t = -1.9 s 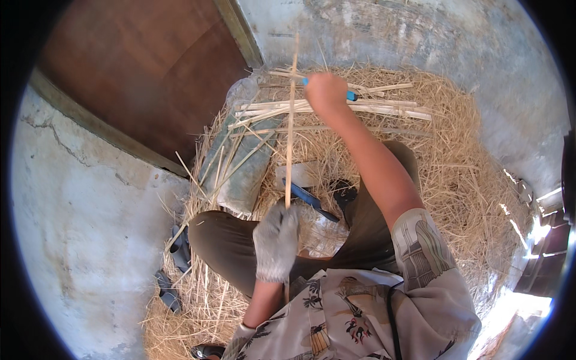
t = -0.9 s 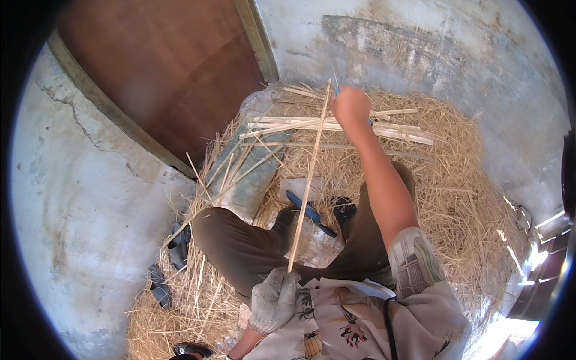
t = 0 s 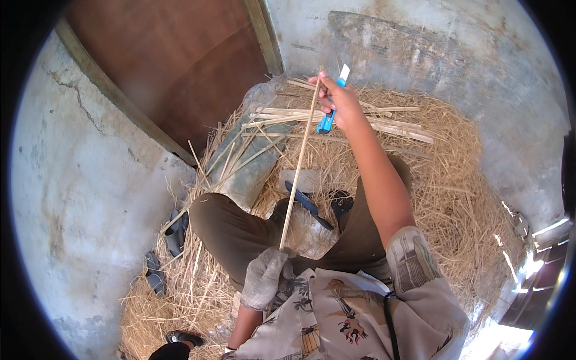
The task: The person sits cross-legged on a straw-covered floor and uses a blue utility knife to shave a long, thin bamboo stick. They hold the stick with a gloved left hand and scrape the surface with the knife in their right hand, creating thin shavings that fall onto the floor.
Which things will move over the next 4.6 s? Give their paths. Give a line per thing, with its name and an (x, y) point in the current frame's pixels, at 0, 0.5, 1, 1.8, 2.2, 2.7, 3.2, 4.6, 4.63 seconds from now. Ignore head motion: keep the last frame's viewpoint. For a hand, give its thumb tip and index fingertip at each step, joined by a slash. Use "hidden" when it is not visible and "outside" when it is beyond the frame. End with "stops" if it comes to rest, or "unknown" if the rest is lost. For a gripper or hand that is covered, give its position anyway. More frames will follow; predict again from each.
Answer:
long thin bamboo stick: (296, 180) (285, 167) (327, 159) (282, 149) (285, 150) (296, 155) (310, 147) (311, 141) (311, 141)
blue utility knife: (332, 104) (323, 109) (368, 99) (310, 122) (314, 129) (328, 105) (325, 112) (338, 99) (339, 99)
left hand: (283, 253)/(292, 256) (281, 183)/(294, 194) (315, 173)/(325, 179) (283, 158)/(289, 166) (287, 163)/(291, 172) (299, 169)/(302, 181) (299, 178)/(305, 192) (311, 182)/(306, 192) (312, 183)/(307, 193)
right hand: (322, 73)/(311, 82) (305, 82)/(294, 89) (363, 65)/(354, 70) (290, 117)/(302, 121) (296, 132)/(300, 128) (315, 103)/(319, 105) (315, 107)/(322, 110) (323, 88)/(330, 93) (327, 87)/(334, 92)

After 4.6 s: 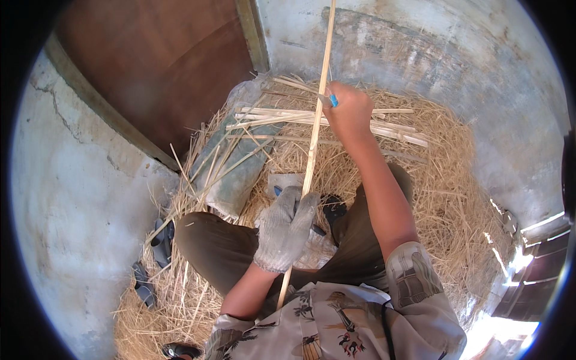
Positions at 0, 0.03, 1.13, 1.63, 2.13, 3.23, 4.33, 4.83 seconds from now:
long thin bamboo stick: (313, 151) (313, 151) (300, 196) (329, 200) (304, 200) (275, 189) (307, 182) (321, 182)
blue utility knife: (340, 103) (341, 103) (326, 114) (364, 86) (334, 113) (306, 131) (340, 103) (361, 92)
left hand: (314, 197)/(307, 206) (316, 199)/(309, 208) (305, 286)/(296, 287) (313, 302)/(301, 304) (299, 290)/(290, 288) (274, 163)/(287, 168) (310, 182)/(318, 189) (319, 193)/(327, 202)
right hand: (324, 91)/(332, 96) (328, 89)/(335, 95) (309, 104)/(316, 101) (352, 79)/(350, 89) (329, 75)/(312, 83) (287, 137)/(290, 130) (325, 105)/(329, 97) (349, 90)/(352, 89)

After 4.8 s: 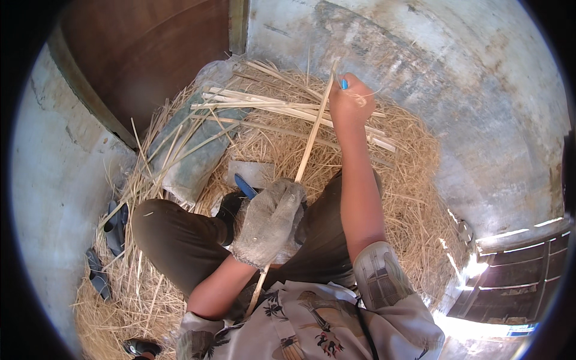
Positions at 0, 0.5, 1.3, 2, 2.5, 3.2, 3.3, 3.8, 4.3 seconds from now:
long thin bamboo stick: (299, 177) (294, 172) (267, 176) (272, 180) (266, 171) (265, 170) (251, 169) (323, 215) (271, 183)
blue utility knife: (347, 90) (335, 109) (320, 109) (318, 108) (300, 109) (296, 116) (285, 127) (343, 87) (306, 114)
left hand: (297, 189)/(303, 199) (292, 181)/(301, 192) (273, 175)/(266, 170) (276, 179)/(271, 171) (269, 172)/(274, 174) (268, 172)/(273, 179) (256, 166)/(262, 173) (318, 222)/(312, 216) (277, 176)/(274, 178)
right hand: (334, 86)/(337, 85) (338, 70)/(332, 80) (299, 80)/(301, 87) (304, 76)/(302, 88) (284, 102)/(289, 103) (276, 109)/(286, 114) (261, 123)/(270, 124) (328, 80)/(329, 88) (320, 69)/(295, 83)

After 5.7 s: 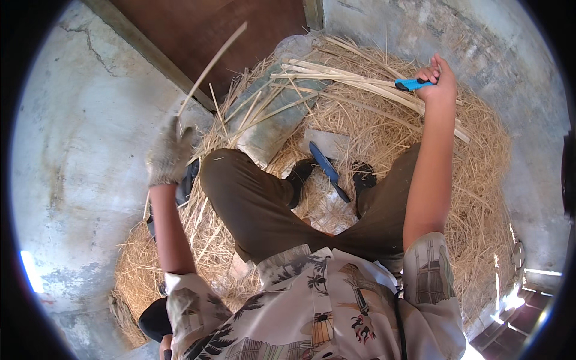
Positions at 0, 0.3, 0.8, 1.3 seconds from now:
long thin bamboo stick: (178, 117) (176, 153) stops
blue utility knife: (418, 85) (419, 87) (422, 88) (431, 95)
left hand: (190, 136)/(178, 122) (302, 162)/(297, 145) (342, 191)/(344, 169) (371, 195)/(359, 143)
right hand: (436, 53)/(433, 57) (431, 57)/(430, 63) (432, 60)/(432, 66) (416, 71)/(420, 78)

